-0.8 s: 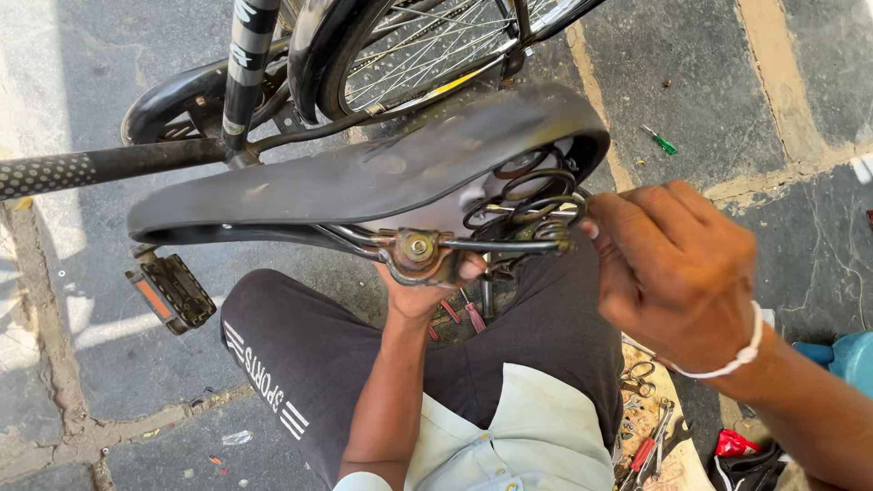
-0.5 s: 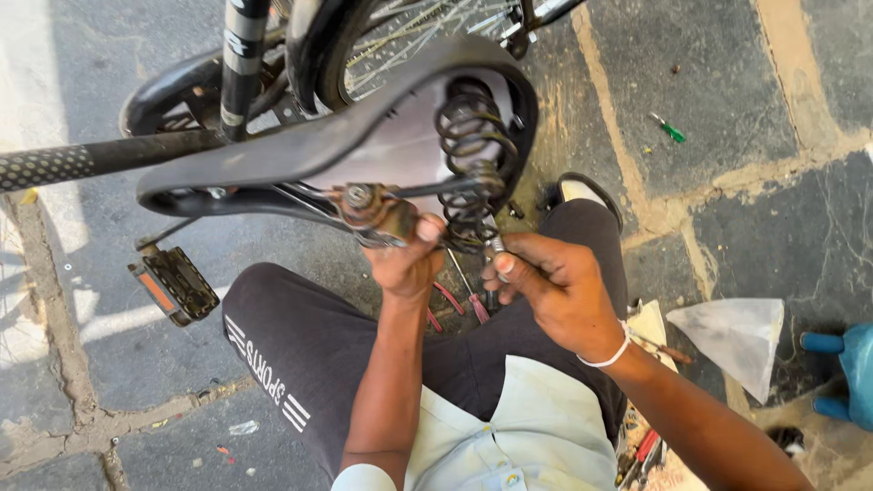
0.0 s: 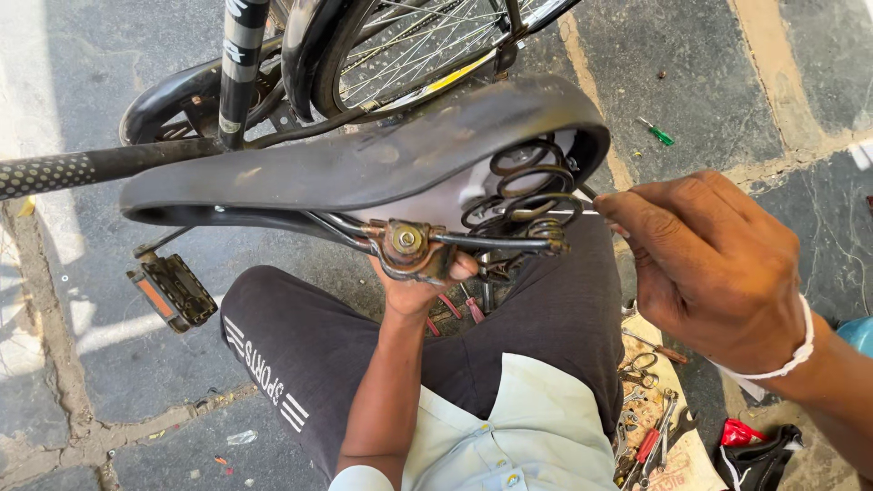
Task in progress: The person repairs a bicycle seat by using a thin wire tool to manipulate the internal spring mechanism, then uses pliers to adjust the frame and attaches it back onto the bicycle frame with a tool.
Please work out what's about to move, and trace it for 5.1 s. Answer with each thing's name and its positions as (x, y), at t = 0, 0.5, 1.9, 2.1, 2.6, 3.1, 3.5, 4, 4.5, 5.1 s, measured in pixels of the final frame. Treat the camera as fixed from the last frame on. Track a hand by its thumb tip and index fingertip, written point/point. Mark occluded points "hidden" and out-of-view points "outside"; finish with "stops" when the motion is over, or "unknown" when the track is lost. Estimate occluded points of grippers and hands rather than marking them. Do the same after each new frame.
black bicycle saddle with springs: (396, 177) (416, 200) (393, 270) (343, 319) (305, 364) (306, 362) (308, 354) (306, 352) (297, 352) (294, 346)
silver open-ended wrench: (570, 213) (563, 227) (473, 164) (419, 215) (391, 301) (368, 316) (378, 304) (379, 311) (380, 305) (368, 311)
left hand: (459, 245)/(436, 234) (489, 267)/(464, 249) (368, 390)/(359, 274) (373, 380)/(311, 308) (337, 416)/(257, 359) (344, 418)/(256, 358) (339, 410)/(254, 350) (337, 407)/(252, 348) (329, 408)/(246, 342) (322, 398)/(245, 345)
right hand: (642, 229)/(612, 203) (620, 245)/(614, 224) (471, 194)/(457, 208) (434, 230)/(425, 241) (417, 298)/(398, 294) (390, 310)/(370, 307) (416, 307)/(381, 300) (420, 302)/(386, 300) (422, 298)/(386, 294) (392, 312)/(363, 304)

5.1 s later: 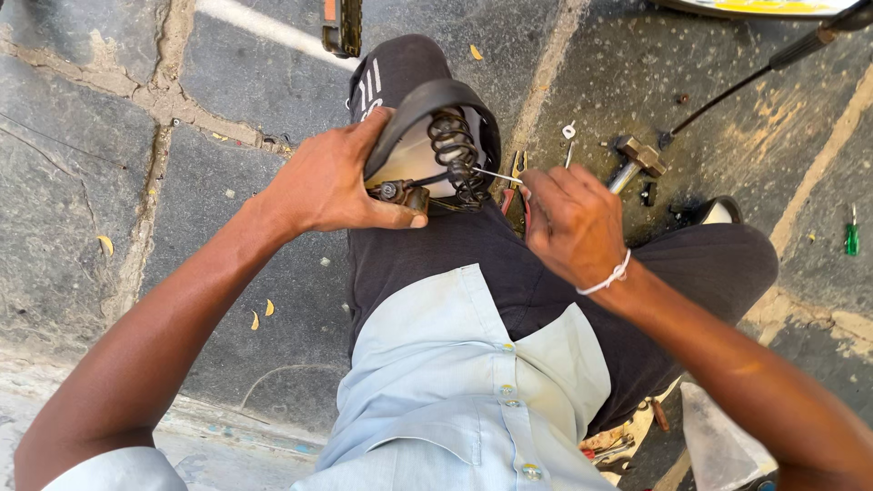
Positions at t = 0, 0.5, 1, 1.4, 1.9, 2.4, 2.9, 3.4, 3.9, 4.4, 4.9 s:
black bicycle saddle with springs: (426, 150) (421, 148) (423, 149) (430, 142) (428, 144) (423, 140) (425, 136) (425, 136) (552, 136) (554, 152) (554, 152)
silver open-ended wrench: (510, 179) (489, 169) (501, 183) (499, 168) (507, 176) (477, 157) (522, 174) (601, 138) (646, 169) stops
left hand: (419, 214)/(380, 113) (411, 209)/(383, 131) (417, 211)/(389, 127) (417, 206)/(387, 121) (418, 209)/(397, 108) (414, 205)/(396, 108) (410, 207)/(393, 122) (427, 202)/(399, 107) (572, 123)/(558, 135) (626, 190)/(600, 159) (546, 112)/(526, 111)
right hand: (538, 197)/(524, 166) (526, 187)/(502, 162) (523, 202)/(515, 180) (539, 189)/(514, 158) (541, 210)/(526, 177) (511, 189)/(497, 160) (545, 198)/(532, 178) (623, 159)/(617, 150) (658, 163)/(605, 159) (612, 170)/(590, 144) (735, 224)/(653, 186)

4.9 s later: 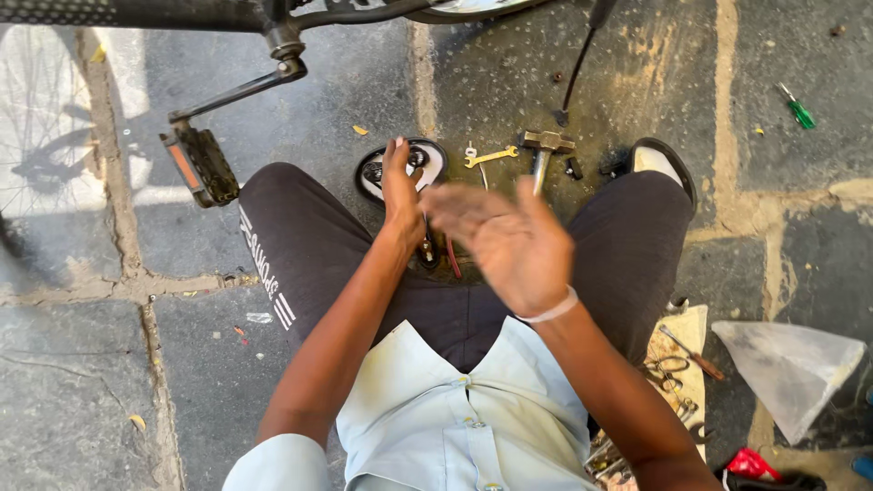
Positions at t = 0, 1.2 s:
left hand: (397, 148)/(395, 149) (462, 179)/(441, 132)
right hand: (533, 187)/(455, 188) (512, 207)/(478, 169)

